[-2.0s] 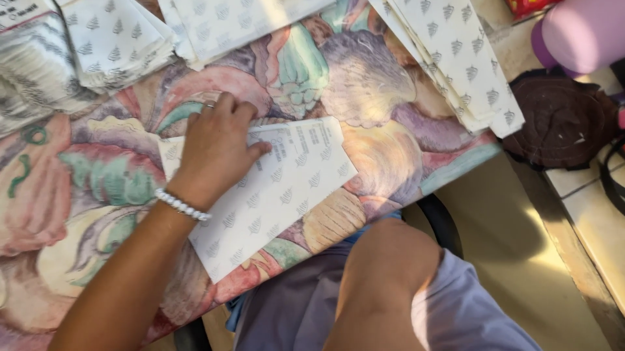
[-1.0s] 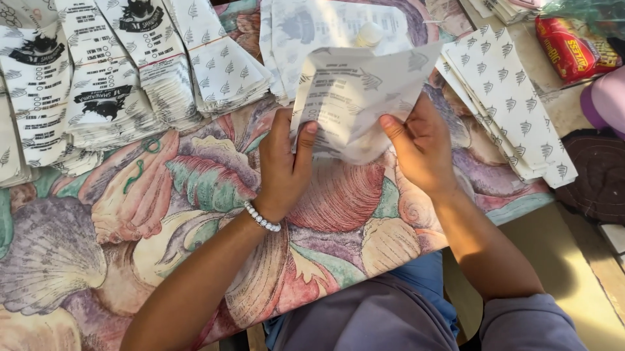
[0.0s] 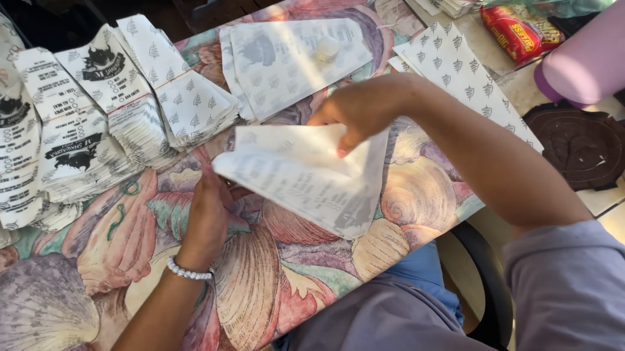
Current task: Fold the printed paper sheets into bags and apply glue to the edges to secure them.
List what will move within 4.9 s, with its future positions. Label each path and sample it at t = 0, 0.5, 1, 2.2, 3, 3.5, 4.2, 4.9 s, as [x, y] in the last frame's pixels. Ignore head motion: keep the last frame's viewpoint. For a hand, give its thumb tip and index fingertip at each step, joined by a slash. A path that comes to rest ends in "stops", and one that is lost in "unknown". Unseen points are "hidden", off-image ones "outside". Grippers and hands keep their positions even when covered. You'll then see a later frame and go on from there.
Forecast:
printed paper sheet: [311, 177] [328, 191] [322, 185] [347, 167] [337, 166] [339, 176] stops
left hand: [191, 159]/[240, 148] [207, 190]/[243, 159] [260, 186]/[259, 176] [282, 221]/[290, 209] [279, 230]/[289, 216] [284, 232]/[291, 218] [282, 233]/[294, 220] [286, 233]/[302, 212]
right hand: [342, 160]/[315, 139] [346, 168]/[305, 155] [308, 157]/[297, 146] [315, 231]/[311, 217] [318, 208]/[313, 204] [320, 218]/[319, 214] [363, 196]/[346, 194] [345, 205]/[339, 204]

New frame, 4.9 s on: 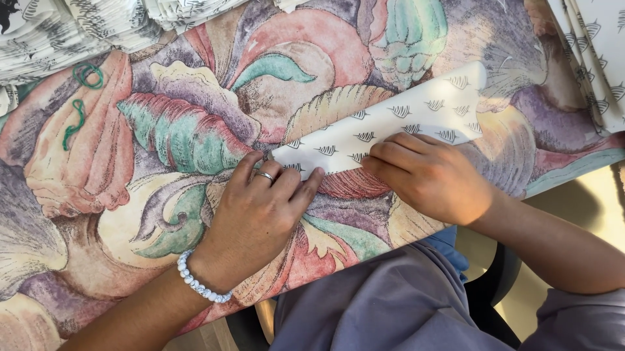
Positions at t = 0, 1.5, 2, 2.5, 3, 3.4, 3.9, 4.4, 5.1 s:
left hand: [295, 194]/[320, 169] [294, 199]/[316, 177] [299, 193]/[313, 173] [280, 184]/[299, 163] [289, 184]/[302, 161] [283, 186]/[302, 165] [273, 185]/[299, 167] [274, 189]/[294, 180] [290, 191]/[297, 178]
right hand: [376, 166]/[368, 163] [420, 156]/[415, 150] [445, 146]/[430, 144] [441, 143]/[432, 144] [380, 170]/[364, 162] [409, 159]/[392, 150] [416, 156]/[403, 152] [434, 154]/[422, 149] [336, 154]/[314, 133]

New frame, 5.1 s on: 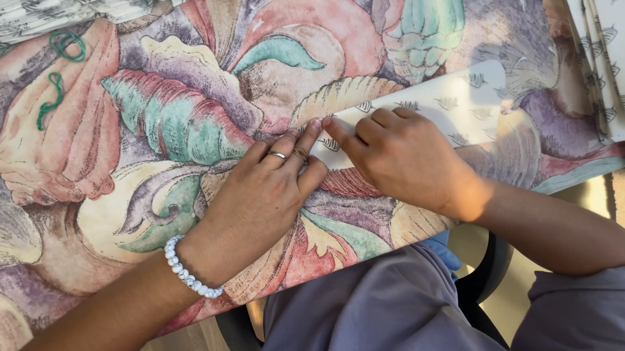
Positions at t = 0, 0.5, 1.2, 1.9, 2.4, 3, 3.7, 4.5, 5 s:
printed paper sheet: [408, 109] [396, 120] [373, 110] [369, 114] [361, 124] [365, 114] [343, 114] [359, 101] [428, 74]
left hand: [302, 182]/[311, 169] [294, 182]/[337, 145] [314, 162]/[326, 174] [313, 166]/[327, 160] [313, 164]/[329, 154] [299, 174]/[359, 154] [299, 177]/[343, 163] [338, 122]/[339, 101] [435, 76]/[423, 63]
right hand: [352, 145]/[330, 122] [443, 91]/[465, 130] [447, 145]/[437, 137] [456, 144]/[448, 150] [372, 131]/[364, 86] [448, 81]/[441, 66] [406, 164]/[382, 153] [457, 158]/[441, 151] [582, 134]/outside

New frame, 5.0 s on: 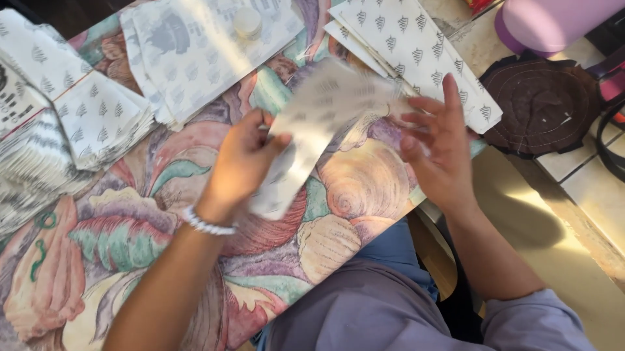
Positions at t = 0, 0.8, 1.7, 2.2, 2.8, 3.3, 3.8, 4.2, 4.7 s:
printed paper sheet: [312, 132] [418, 64] stops
printed paper sheet: [210, 49] [210, 49] [206, 50] [205, 54] [211, 52] [207, 66] [101, 107] [109, 140] [137, 158]
left hand: [290, 139]/[281, 134] [226, 120]/[218, 103] [210, 116]/[214, 115] [204, 108]/[175, 85] [211, 106]/[186, 87] [179, 65]/[179, 74] [48, 159]/[37, 150] [79, 200]/[55, 185] [101, 194]/[75, 187]
right hand: [402, 138]/[449, 78] [262, 116]/[226, 77] [226, 107]/[183, 62] [219, 79]/[204, 39] [221, 88]/[226, 88] [227, 78]/[238, 21] [234, 84]/[214, 8] [228, 120]/[220, 90] [248, 124]/[234, 73]

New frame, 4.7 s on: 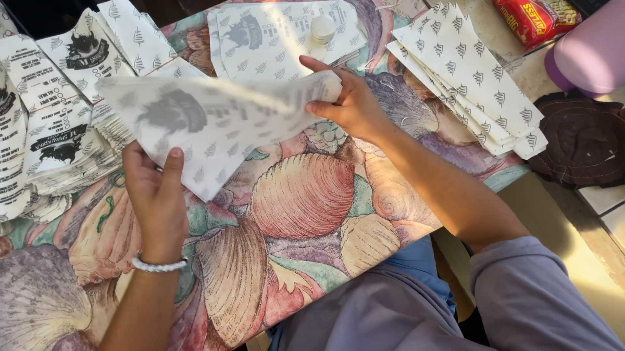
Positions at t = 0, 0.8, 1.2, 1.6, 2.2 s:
printed paper sheet: [215, 122] [232, 111] [229, 109] [233, 110] [234, 107]
left hand: [177, 150]/[156, 140] [176, 140]/[162, 124] [165, 141]/[170, 146] [170, 139]/[169, 146] [174, 136]/[163, 125]
right hand: [307, 110]/[304, 63] [308, 104]/[320, 55] [312, 98]/[328, 53] [311, 101]/[325, 54] [310, 109]/[307, 94]

